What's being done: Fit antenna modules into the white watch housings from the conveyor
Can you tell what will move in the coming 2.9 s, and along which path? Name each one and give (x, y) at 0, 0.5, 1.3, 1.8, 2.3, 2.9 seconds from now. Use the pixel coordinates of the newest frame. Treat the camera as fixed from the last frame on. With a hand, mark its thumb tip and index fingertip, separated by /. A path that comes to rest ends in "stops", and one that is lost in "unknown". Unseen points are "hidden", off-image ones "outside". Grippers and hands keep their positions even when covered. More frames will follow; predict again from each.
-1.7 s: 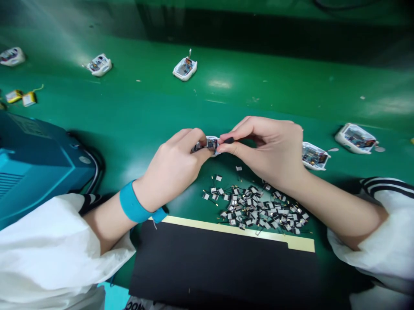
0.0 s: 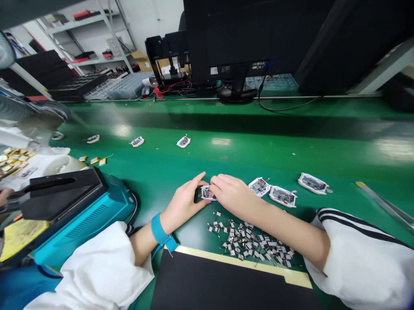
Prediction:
left hand: (209, 200)/(208, 173) (212, 206)/(209, 175) (214, 206)/(206, 177) (213, 201)/(202, 182) (216, 207)/(205, 185) (217, 208)/(205, 187)
right hand: (214, 191)/(213, 192) (212, 192)/(215, 194) (212, 187)/(210, 190) (212, 190)/(209, 188) (210, 188)/(214, 190) (191, 155)/(180, 154)

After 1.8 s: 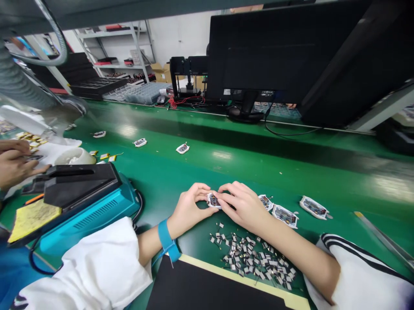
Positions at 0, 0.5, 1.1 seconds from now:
right hand: (220, 199)/(215, 198) (217, 198)/(220, 200) (201, 163)/(191, 161)

